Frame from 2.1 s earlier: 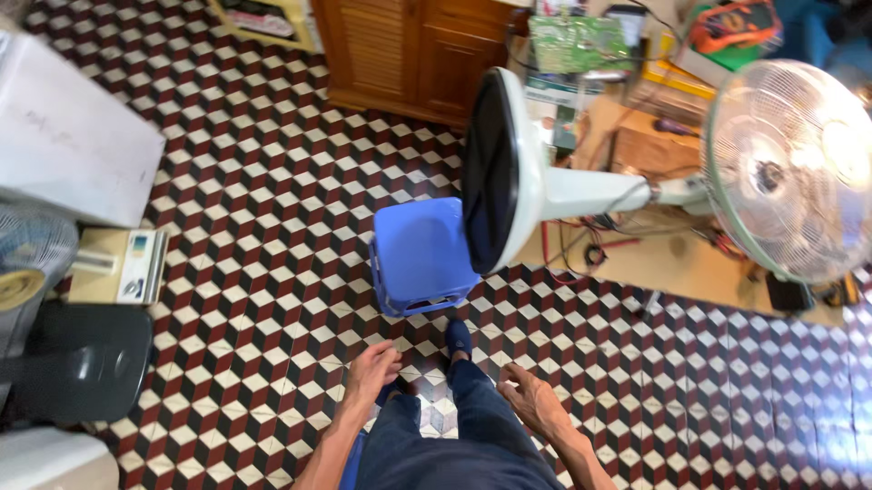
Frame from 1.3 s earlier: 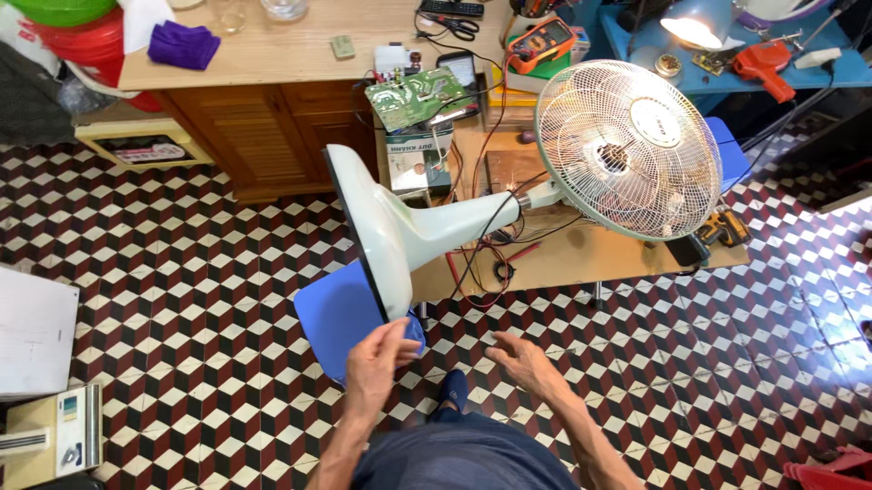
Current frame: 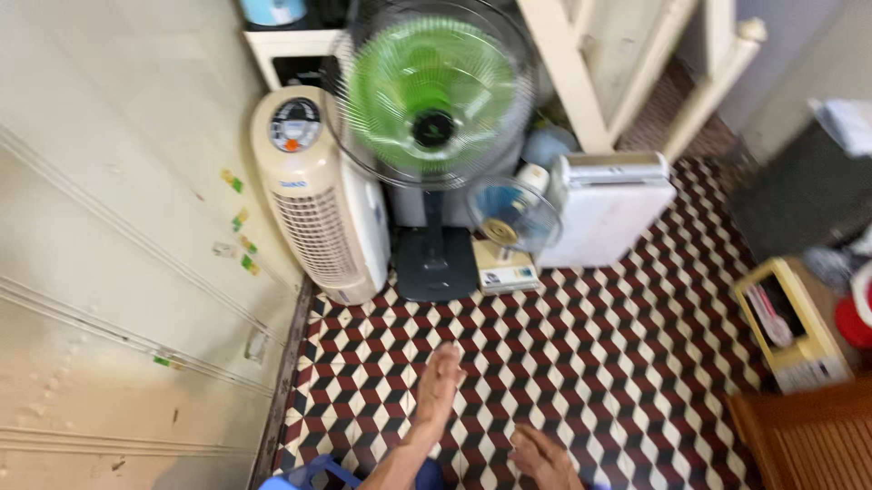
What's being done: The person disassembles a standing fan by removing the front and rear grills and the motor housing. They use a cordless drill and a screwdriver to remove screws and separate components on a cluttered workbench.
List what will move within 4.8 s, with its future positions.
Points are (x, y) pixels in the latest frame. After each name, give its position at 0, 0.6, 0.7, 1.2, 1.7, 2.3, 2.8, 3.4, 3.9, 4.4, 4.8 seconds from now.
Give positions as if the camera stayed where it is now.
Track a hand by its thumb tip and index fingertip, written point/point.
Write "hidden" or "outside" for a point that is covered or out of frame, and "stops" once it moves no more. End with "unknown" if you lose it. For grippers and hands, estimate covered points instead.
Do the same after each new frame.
black standing fan with green blades: (431, 122) (431, 122) (431, 122) (398, 149) (395, 148) (397, 148) (411, 156) (394, 210) stops
left hand: (453, 353)/(451, 347) (287, 174)/(251, 178) (278, 162)/(237, 168) (279, 171)/(261, 179) (268, 158)/(267, 172) (271, 158)/(268, 182) (271, 167)/(268, 182) (529, 272)/(528, 262) outside outside outside
right hand: (511, 442)/(515, 427) (537, 192)/(562, 182) (546, 167)/(571, 163) (546, 144)/(555, 140) (549, 144)/(557, 146) (544, 140)/(549, 141) (546, 151)/(549, 152) (587, 335)/(619, 328) outside outside outside

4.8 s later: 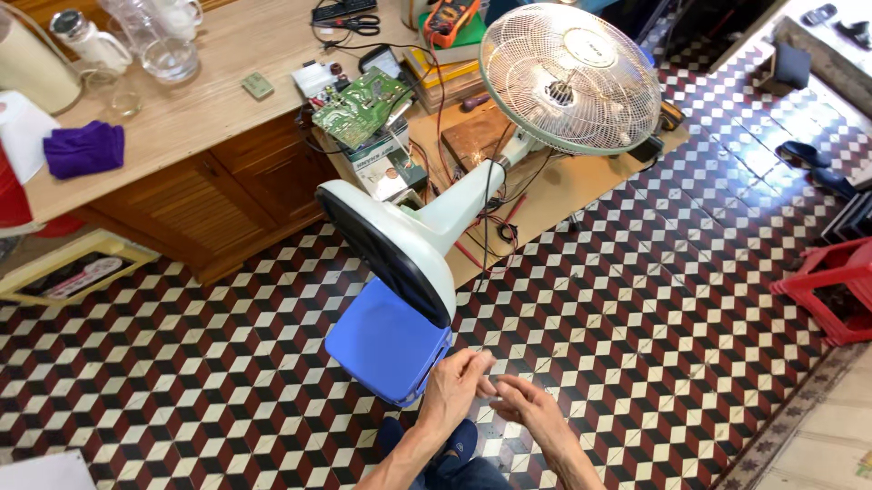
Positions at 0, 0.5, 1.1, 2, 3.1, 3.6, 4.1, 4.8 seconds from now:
left hand: (481, 355)/(487, 364) (533, 306)/(541, 319) (553, 135)/(548, 135) (541, 120)/(539, 126) (657, 141)/(644, 148) (656, 152)/(644, 160) (578, 26)/(560, 37) (513, 50)/(503, 64)
right hand: (501, 383)/(496, 379) (563, 327)/(550, 325) (704, 176)/(683, 181) (674, 128)/(664, 136) (666, 119)/(651, 130) (665, 126)/(651, 139) (636, 160)/(623, 175) (649, 164)/(641, 176)

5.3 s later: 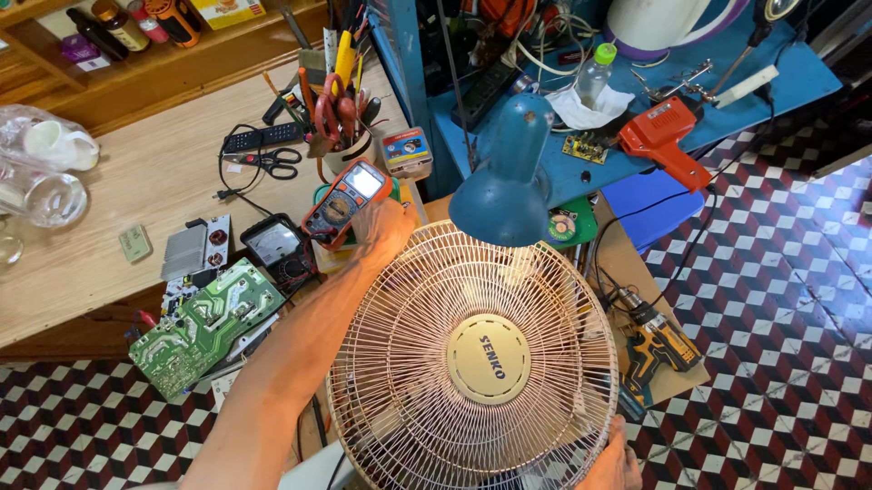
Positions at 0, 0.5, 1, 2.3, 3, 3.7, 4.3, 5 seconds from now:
round Senko front fan grill with pale green rim: (478, 365) (478, 365) (478, 365) (468, 387) (464, 373) (471, 377) (466, 369) (467, 366)
left hand: (413, 208)/(396, 224) (481, 224)/(461, 226) (492, 218)/(471, 219) (498, 234)/(476, 228) (506, 234)/(485, 225) (505, 239)/(484, 226) (370, 271)/(371, 278) (353, 350)/(320, 338)
right hand: (625, 424)/(620, 420) (637, 396)/(615, 414) (640, 394)/(625, 408) (512, 246)/(533, 254) (504, 229)/(530, 250) (523, 248)/(541, 273) (533, 255)/(528, 264) (579, 289)/(573, 297)

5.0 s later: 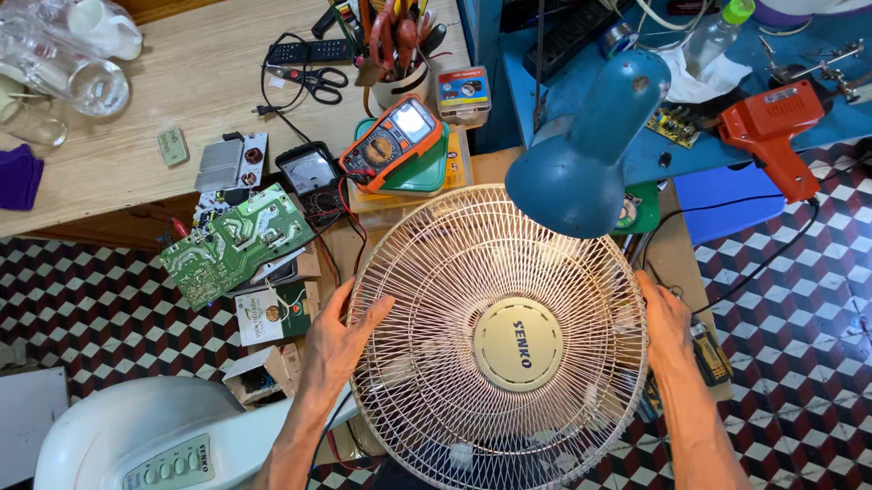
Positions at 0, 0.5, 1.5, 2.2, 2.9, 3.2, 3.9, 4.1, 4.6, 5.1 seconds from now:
round Senko front fan grill with pale green rim: (505, 339) (508, 346) (507, 318) (518, 333) (542, 420) outside outside outside outside outside
left hand: (388, 304)/(353, 280) (392, 312)/(356, 287) (383, 368)/(357, 357) (407, 375)/(360, 347) outside/(363, 450) outside outside outside outside outside
right hand: (641, 274)/(631, 280) (646, 293)/(638, 293) (664, 333)/(655, 345) (682, 372)/(670, 369) (762, 472)/(733, 473) outside outside outside outside outside

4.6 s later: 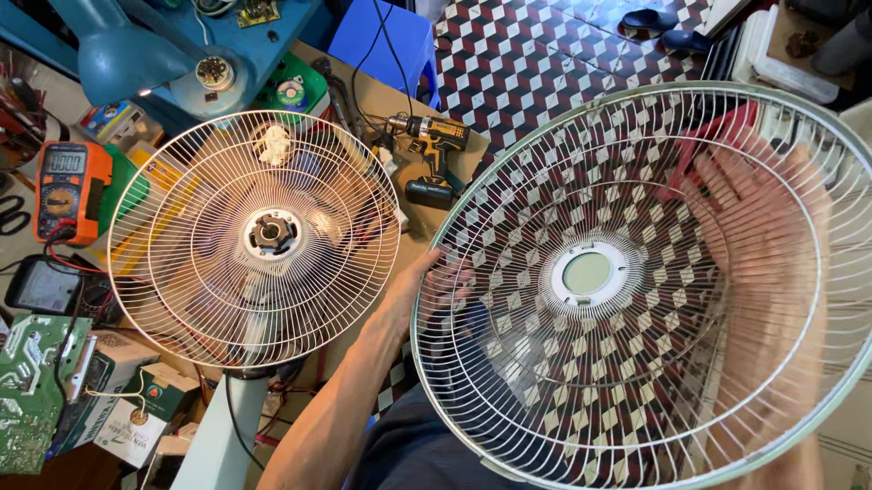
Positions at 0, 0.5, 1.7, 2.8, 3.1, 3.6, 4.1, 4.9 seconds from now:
round Senko front fan grill with pale green rim: (620, 283) (544, 169) (657, 167) (615, 196) (594, 197) (614, 124) (603, 161) (570, 164)
left hand: (436, 246)/(460, 252) (380, 231)/(377, 212) (431, 215)/(428, 205) (435, 208)/(438, 207) (428, 210)/(430, 208) (495, 266)/(502, 252) (433, 222)/(441, 217) (426, 212)/(424, 223)
right hand: (815, 140)/(739, 128) (688, 265)/(701, 243) (800, 292)/(795, 291) (826, 233)/(813, 223) (774, 228)/(758, 230) (737, 274)/(720, 257) (768, 263)/(769, 228) (735, 240)/(737, 212)

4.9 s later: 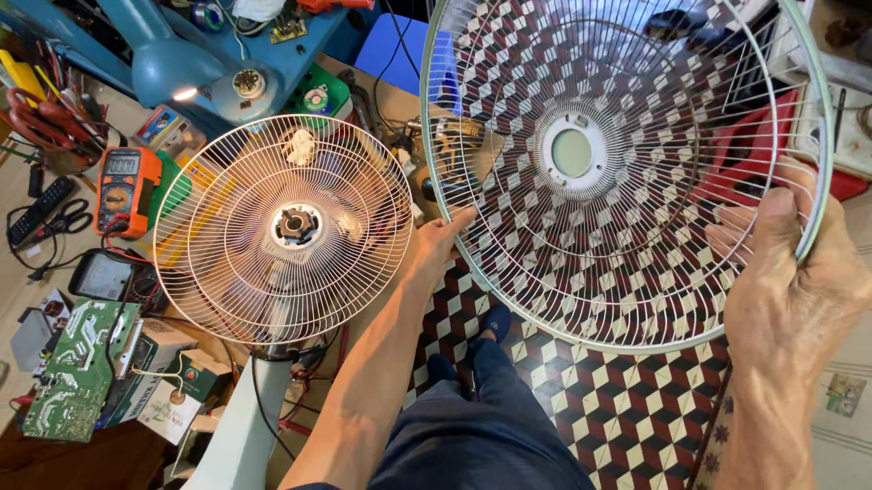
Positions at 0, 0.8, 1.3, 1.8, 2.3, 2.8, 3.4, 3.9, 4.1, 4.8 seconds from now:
round Senko front fan grill with pale green rim: (606, 152) (597, 170) (606, 167) (595, 127) (648, 176) (627, 185) (623, 179) (625, 188) (619, 186) (619, 172)
left hand: (469, 215)/(467, 226) (455, 203)/(445, 209) (454, 203)/(442, 206) (511, 265)/(513, 254) (492, 249)/(497, 239) (478, 228)/(480, 229) (475, 220)/(471, 220) (460, 212)/(460, 221) (463, 214)/(463, 217) (472, 202)/(467, 206)
right hand: (772, 196)/(775, 171) (768, 203)/(780, 182) (795, 183)/(792, 164) (771, 248)/(768, 223) outside/(864, 216) (838, 275)/(811, 255) (825, 289)/(797, 277) (827, 205)/(823, 216) (825, 189)/(806, 188) (841, 176)/(808, 180)

